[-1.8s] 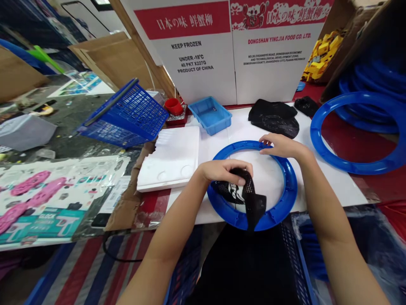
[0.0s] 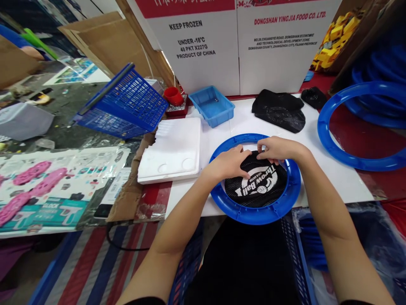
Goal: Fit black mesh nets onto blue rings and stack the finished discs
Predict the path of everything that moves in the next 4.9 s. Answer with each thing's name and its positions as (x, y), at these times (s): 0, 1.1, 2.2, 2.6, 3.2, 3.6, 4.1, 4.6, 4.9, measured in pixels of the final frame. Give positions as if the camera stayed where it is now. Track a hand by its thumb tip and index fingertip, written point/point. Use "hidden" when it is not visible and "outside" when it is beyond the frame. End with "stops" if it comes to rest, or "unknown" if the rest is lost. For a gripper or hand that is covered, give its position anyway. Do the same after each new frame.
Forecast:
black mesh net with white Throw Ball logo: (256, 181) (256, 175) (256, 172) (256, 171) (253, 175) stops
left hand: (251, 175)/(252, 156) (261, 167)/(256, 159) (268, 176)/(261, 152) (250, 154)/(253, 152) (247, 149)/(252, 151) (251, 150)/(252, 149) (251, 140)/(256, 142) stops
right hand: (257, 160)/(261, 157) (262, 146)/(263, 146) (262, 147)/(261, 147) (265, 149)/(264, 151) (263, 147)/(260, 150) (260, 149)/(253, 150) (260, 147)/(255, 149) (263, 142)/(256, 141) (263, 142)/(256, 140)

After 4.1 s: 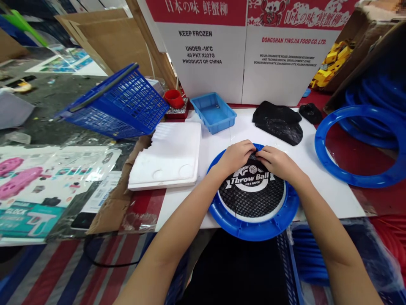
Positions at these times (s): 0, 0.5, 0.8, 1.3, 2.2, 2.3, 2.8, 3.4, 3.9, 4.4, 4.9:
black mesh net with white Throw Ball logo: (251, 185) (251, 184) (252, 183) (252, 182) (254, 175) (254, 174) (252, 177) (253, 183) (252, 179) (251, 177) (248, 179)
blue plastic ring: (252, 191) (252, 190) (253, 191) (252, 189) (254, 184) (255, 185) (250, 192) (253, 195) (251, 187) (252, 182) (251, 182)
left hand: (252, 151)/(257, 153) (251, 150)/(256, 151) (250, 151)/(255, 151) (246, 152)/(252, 150) (252, 196)/(253, 196) (252, 191)/(254, 191) (253, 199)/(258, 188) (253, 205)/(261, 199) (254, 199)/(263, 189) (249, 199)/(253, 196) (244, 216)/(250, 216)
right hand: (260, 158)/(256, 159) (263, 153)/(256, 151) (264, 153)/(256, 150) (265, 151)/(255, 149) (266, 153)/(259, 146) (264, 164)/(258, 154) (260, 190)/(254, 189) (259, 209)/(252, 206) (265, 194)/(258, 189) (257, 206)/(253, 207) (255, 215)/(251, 211)

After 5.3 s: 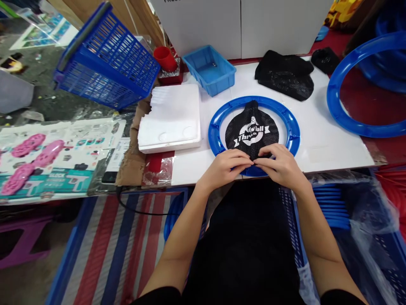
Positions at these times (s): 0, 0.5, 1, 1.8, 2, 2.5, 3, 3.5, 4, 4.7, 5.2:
black mesh net with white Throw Ball logo: (252, 133) (253, 133) (253, 133) (256, 144) (268, 153) (268, 162) (270, 158) (268, 156) stops
blue plastic ring: (254, 136) (254, 136) (254, 136) (257, 147) (269, 158) (271, 170) (273, 168) (273, 168) (272, 169) (272, 169) (271, 166)
left hand: (249, 166)/(255, 165) (248, 167)/(253, 168) (248, 166)/(253, 167) (249, 150)/(246, 135) (253, 156)/(261, 144) (267, 142)/(264, 143) (269, 140)/(266, 129) (256, 125)/(258, 123) (254, 124)/(258, 125) (254, 123)/(259, 124) (260, 125)/(259, 125)
right hand: (260, 164)/(254, 164) (260, 167)/(255, 168) (260, 166)/(255, 167) (269, 183)/(254, 185) (266, 187)/(256, 192) (267, 140)/(264, 136) (269, 127)/(266, 129) (267, 122)/(262, 126) (266, 120)/(258, 125) (269, 120)/(258, 125) (271, 118)/(260, 122)

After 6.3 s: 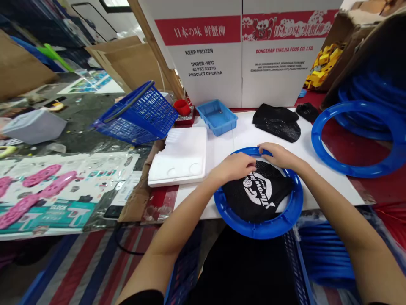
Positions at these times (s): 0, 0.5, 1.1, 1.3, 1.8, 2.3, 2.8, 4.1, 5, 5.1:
black mesh net with white Throw Ball logo: (257, 190) (256, 187) (255, 190) (255, 190) (256, 189) (255, 190) (263, 180) (264, 184) stops
blue plastic ring: (258, 191) (258, 191) (257, 198) (257, 198) (257, 198) (257, 198) (264, 186) (265, 191) stops
left hand: (255, 171)/(253, 173) (254, 158)/(254, 158) (254, 155)/(256, 153) (253, 155)/(255, 154) (253, 154)/(255, 153) (252, 155)/(256, 154) (254, 165)/(252, 157) (246, 156)/(245, 153) (242, 155)/(246, 152) (241, 154)/(245, 151)
right hand: (264, 156)/(259, 156) (258, 159)/(256, 159) (257, 154)/(258, 156) (257, 153)/(258, 155) (258, 153)/(259, 155) (259, 154)/(260, 156) (278, 149)/(276, 146) (268, 154)/(269, 154) stops

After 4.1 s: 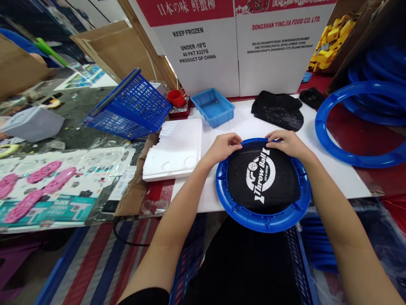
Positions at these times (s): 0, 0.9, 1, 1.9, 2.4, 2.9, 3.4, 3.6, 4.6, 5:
left hand: (243, 147)/(242, 144) (239, 146)/(243, 143) (238, 146)/(243, 142) (237, 149)/(240, 149) (242, 146)/(246, 147) (253, 159)/(253, 152) (246, 147)/(248, 146) (245, 146)/(247, 140) (244, 145)/(246, 145) (244, 145)/(245, 145)
right hand: (266, 144)/(268, 145) (268, 141)/(267, 145) (268, 142)/(266, 146) (267, 144)/(268, 146) (267, 143)/(267, 145) (262, 155)/(253, 150) (261, 144)/(260, 147) (260, 143)/(260, 146) (260, 144)/(259, 146) (253, 142)/(251, 144)

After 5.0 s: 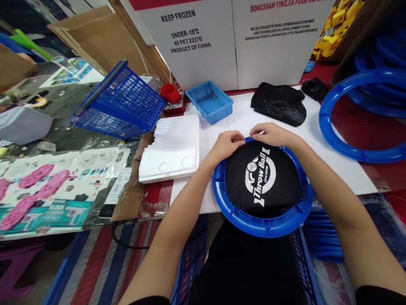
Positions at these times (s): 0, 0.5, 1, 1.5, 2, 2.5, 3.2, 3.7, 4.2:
black mesh net with white Throw Ball logo: (262, 177) (262, 177) (262, 177) (261, 177) (260, 175) (258, 166) (265, 175) (260, 183) (257, 171)
blue plastic ring: (263, 186) (263, 187) (263, 186) (262, 186) (261, 182) (260, 171) (268, 181) (264, 190) (262, 175)
left hand: (245, 143)/(246, 142) (243, 142)/(246, 141) (242, 143)/(247, 144) (240, 144)/(248, 147) (244, 144)/(244, 146) (231, 144)/(231, 146) (244, 145)/(244, 146) (247, 153)/(248, 151) (236, 146)/(240, 146)
right hand: (254, 139)/(251, 141) (252, 139)/(250, 142) (253, 141)/(253, 144) (254, 141)/(252, 141) (268, 132)/(266, 132) (273, 139)/(270, 136) (271, 143)/(266, 138) (261, 155)/(261, 153) (266, 153)/(266, 146)

